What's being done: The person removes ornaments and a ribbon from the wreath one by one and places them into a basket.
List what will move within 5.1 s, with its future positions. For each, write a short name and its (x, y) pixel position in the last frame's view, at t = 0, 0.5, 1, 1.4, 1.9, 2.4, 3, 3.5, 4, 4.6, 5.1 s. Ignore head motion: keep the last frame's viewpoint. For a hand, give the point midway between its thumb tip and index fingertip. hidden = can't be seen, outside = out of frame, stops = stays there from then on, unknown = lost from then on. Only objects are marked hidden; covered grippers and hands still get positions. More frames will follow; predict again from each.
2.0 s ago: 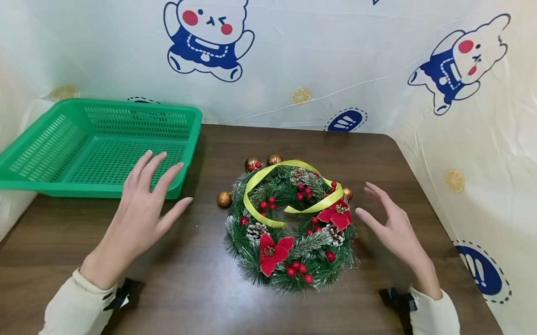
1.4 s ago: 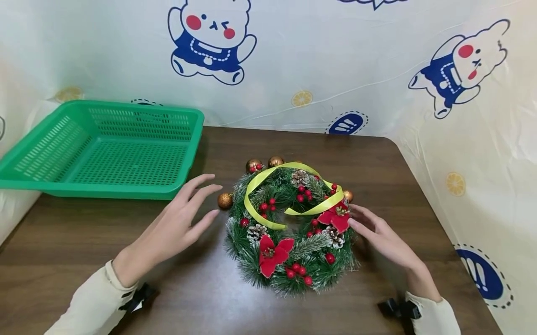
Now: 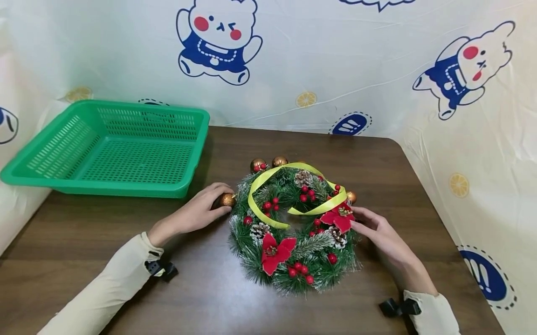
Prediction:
small glittery gold ball ornament: (227, 200) (225, 190) (226, 186) (226, 177) (225, 174) (207, 159) (195, 152) (183, 145) (177, 144) (171, 143) (161, 141)
left hand: (224, 201) (223, 192) (222, 186) (222, 180) (219, 175) (201, 159) (188, 152) (177, 146) (171, 144) (164, 142) (154, 140)

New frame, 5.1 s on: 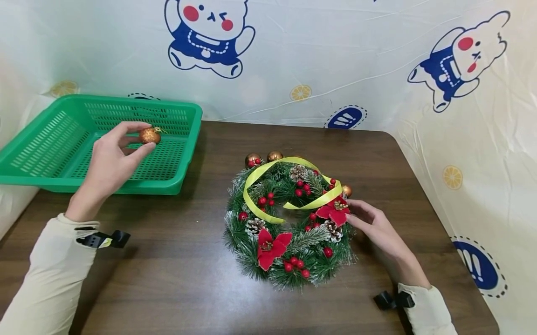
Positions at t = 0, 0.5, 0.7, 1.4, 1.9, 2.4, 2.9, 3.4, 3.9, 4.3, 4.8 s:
small glittery gold ball ornament: (150, 137) (149, 140) (150, 141) (176, 164) stops
left hand: (144, 136) (143, 139) (143, 140) (144, 142) (146, 141) (145, 139) (156, 138) (175, 137) (195, 135) (208, 136) (223, 134)
right hand: (337, 210) (343, 202) (344, 200) (342, 201) (339, 206) stops

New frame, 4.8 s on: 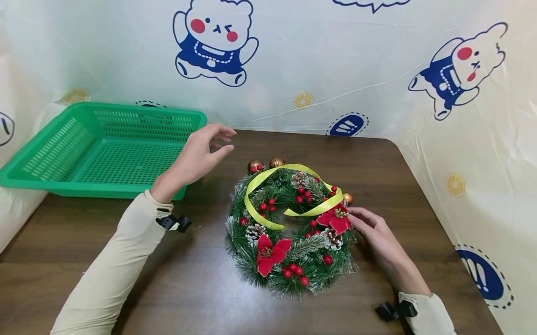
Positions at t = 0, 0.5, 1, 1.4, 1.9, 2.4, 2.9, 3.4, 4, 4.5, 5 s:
shiny bronze ball ornament: (255, 167) (255, 167) (255, 167) (255, 167) (255, 167) (255, 167) (256, 167) (254, 164) (253, 160) (255, 156) (249, 154)
left hand: (226, 140) (239, 145) (244, 150) (246, 155) (245, 155) (244, 155) (246, 165) (247, 162) (247, 157) (249, 154) (244, 151)

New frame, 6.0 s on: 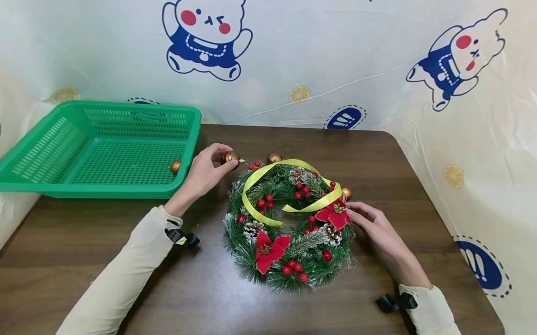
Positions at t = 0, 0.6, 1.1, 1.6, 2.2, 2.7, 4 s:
shiny bronze ball ornament: (230, 159) (225, 158) (227, 159) (229, 165) (216, 151) (203, 140) (163, 134)
left hand: (226, 157) (222, 155) (222, 156) (226, 164) (213, 149) (196, 135) (154, 130)

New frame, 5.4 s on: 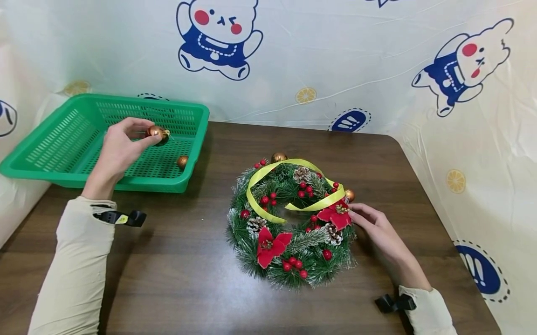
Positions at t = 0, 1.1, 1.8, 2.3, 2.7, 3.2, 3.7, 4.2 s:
shiny bronze ball ornament: (156, 135) (89, 154) stops
left hand: (148, 130) (154, 126) (184, 125) (222, 124) (244, 134) (258, 142) (256, 148) (264, 147)

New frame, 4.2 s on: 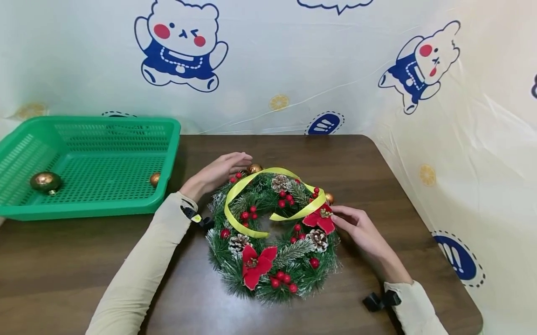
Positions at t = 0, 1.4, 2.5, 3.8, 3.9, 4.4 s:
shiny bronze ball ornament: (255, 170) (244, 156) (236, 143) (232, 133) (227, 133) (207, 140)
left hand: (240, 156) (234, 148) (227, 137) (222, 126) (218, 127) (198, 133)

